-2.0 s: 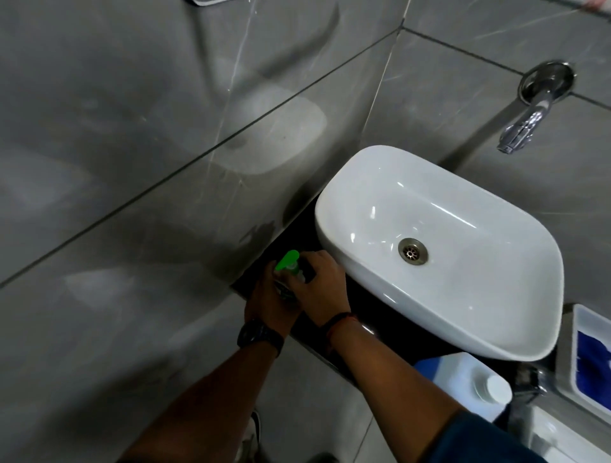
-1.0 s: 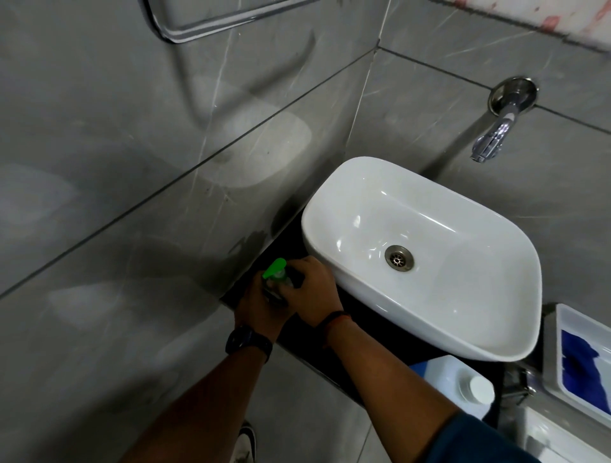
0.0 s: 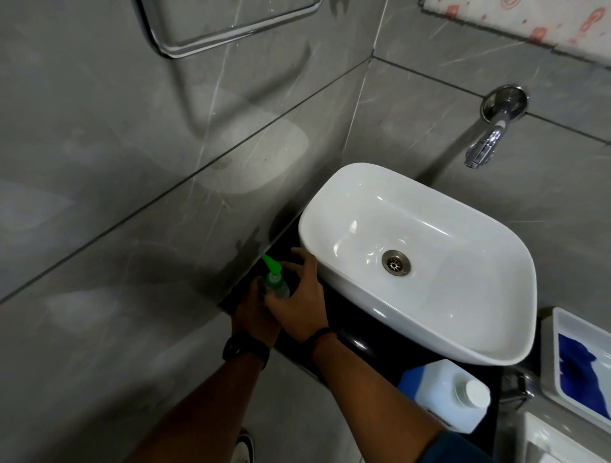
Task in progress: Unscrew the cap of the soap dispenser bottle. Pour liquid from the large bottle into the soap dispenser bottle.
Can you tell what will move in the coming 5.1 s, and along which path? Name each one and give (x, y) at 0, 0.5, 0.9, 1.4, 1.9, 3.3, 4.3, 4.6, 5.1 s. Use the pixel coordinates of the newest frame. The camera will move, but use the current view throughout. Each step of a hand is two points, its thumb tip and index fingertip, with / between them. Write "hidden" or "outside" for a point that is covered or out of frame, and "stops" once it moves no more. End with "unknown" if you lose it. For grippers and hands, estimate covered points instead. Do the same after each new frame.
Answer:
clear soap bottle with green label: (271, 292) (270, 291) (271, 293) (265, 293) (265, 293) (275, 305) stops
green pump head with tube: (274, 274) (277, 279) (284, 258) (323, 228) (316, 318) (308, 338) stops
left hand: (280, 296)/(270, 284) (281, 299)/(270, 286) (289, 296)/(275, 282) (294, 305)/(256, 277) (291, 305)/(255, 271) (442, 372)/(403, 302) (498, 431)/(463, 352) (483, 414)/(459, 368) (485, 401)/(459, 373)
right hand: (262, 287)/(289, 251) (263, 289)/(281, 258) (275, 271)/(284, 251) (315, 245)/(326, 223) (317, 329)/(314, 305) (501, 342)/(508, 324) (429, 414)/(460, 369) (428, 415)/(458, 367) (423, 411)/(451, 363)

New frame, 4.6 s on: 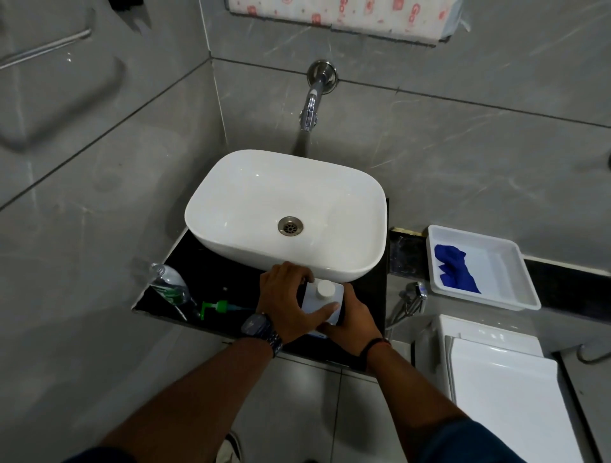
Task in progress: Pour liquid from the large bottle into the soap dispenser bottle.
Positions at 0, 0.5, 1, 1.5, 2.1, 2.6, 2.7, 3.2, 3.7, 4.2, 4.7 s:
clear soap bottle with green label: (170, 284) (170, 284) (170, 284) (170, 284) (170, 284) (168, 281) (167, 280) (169, 217) (264, 199) (278, 200) (285, 200)
large bottle of blue liquid: (323, 305) (323, 307) (325, 308) (325, 308) (321, 306) (320, 304) (317, 303) (315, 238) (343, 195) (367, 196) (377, 194)
small white screw cap: (326, 288) (324, 287) (284, 295) (286, 324) stops
left hand: (333, 303)/(315, 279) (331, 293)/(316, 283) (291, 304)/(282, 294) (291, 326)/(281, 324) (216, 281)/(179, 295) (197, 286)/(156, 273) (193, 283)/(157, 273) (207, 225)/(160, 205) (292, 221)/(243, 174) (308, 222)/(261, 176) (312, 221)/(267, 175)
right hand: (312, 325)/(330, 283) (310, 324)/(327, 283) (316, 329)/(332, 291) (318, 329)/(332, 290) (314, 327)/(326, 289) (313, 324)/(325, 290) (310, 322)/(322, 287) (302, 248)/(325, 215) (320, 203)/(334, 156) (337, 208)/(345, 160) (343, 208)/(348, 155)

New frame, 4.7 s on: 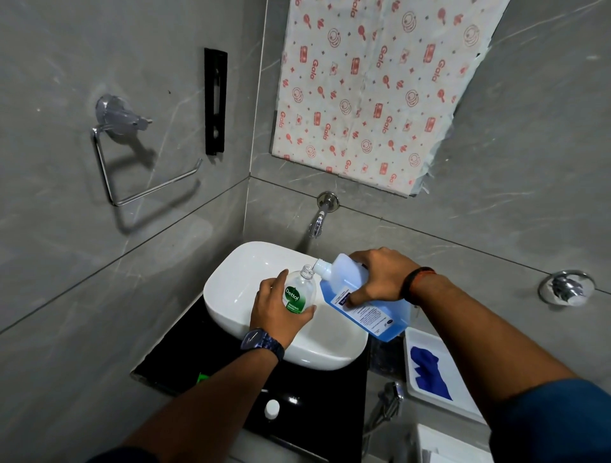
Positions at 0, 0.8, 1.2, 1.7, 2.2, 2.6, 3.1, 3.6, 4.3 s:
large bottle of blue liquid: (365, 298) (373, 293) (374, 290) (374, 288) (373, 287) (374, 286) stops
right hand: (342, 305)/(347, 268) (350, 299)/(350, 262) (350, 297)/(350, 259) (349, 296)/(348, 258) (347, 295)/(347, 257) (349, 294)/(349, 256) stops

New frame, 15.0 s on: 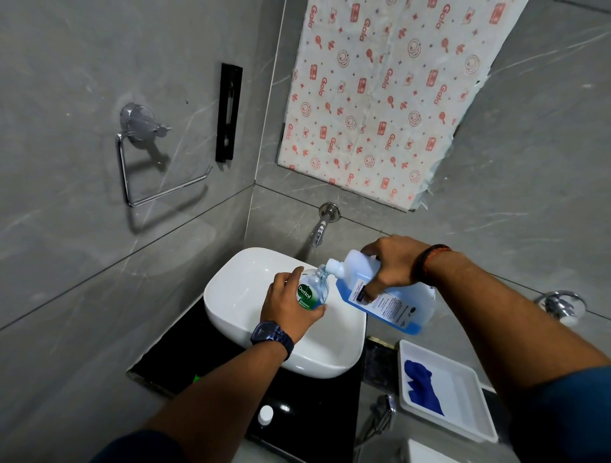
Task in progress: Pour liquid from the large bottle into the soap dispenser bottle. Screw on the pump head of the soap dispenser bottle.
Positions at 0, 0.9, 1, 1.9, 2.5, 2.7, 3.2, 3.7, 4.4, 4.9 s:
clear soap bottle with green label: (312, 289) (314, 288) (313, 288) (291, 286) (192, 330) (187, 336) (180, 350) (179, 349) (180, 349) (173, 338)
green pump head with tube: (197, 379) (197, 379) (197, 379) (197, 379) (197, 379) (197, 379) (197, 379) (197, 379) (201, 372) (208, 304)
large bottle of blue liquid: (385, 291) (387, 291) (387, 292) (347, 298) (305, 372) (304, 379) (307, 388) (288, 378) stops
left hand: (326, 310)/(302, 271) (327, 309)/(304, 271) (328, 309)/(304, 270) (304, 304)/(277, 269) (211, 342)/(186, 320) (206, 348)/(181, 325) (199, 363)/(179, 341) (198, 363)/(175, 339) (198, 361)/(176, 336) (194, 349)/(168, 326)
right hand: (358, 298)/(359, 267) (360, 298)/(361, 267) (360, 298)/(361, 268) (338, 311)/(346, 279) (303, 398)/(315, 363) (303, 406)/(315, 371) (307, 424)/(326, 389) (251, 429)/(261, 426) (210, 387)/(210, 373) (213, 314)/(220, 303)

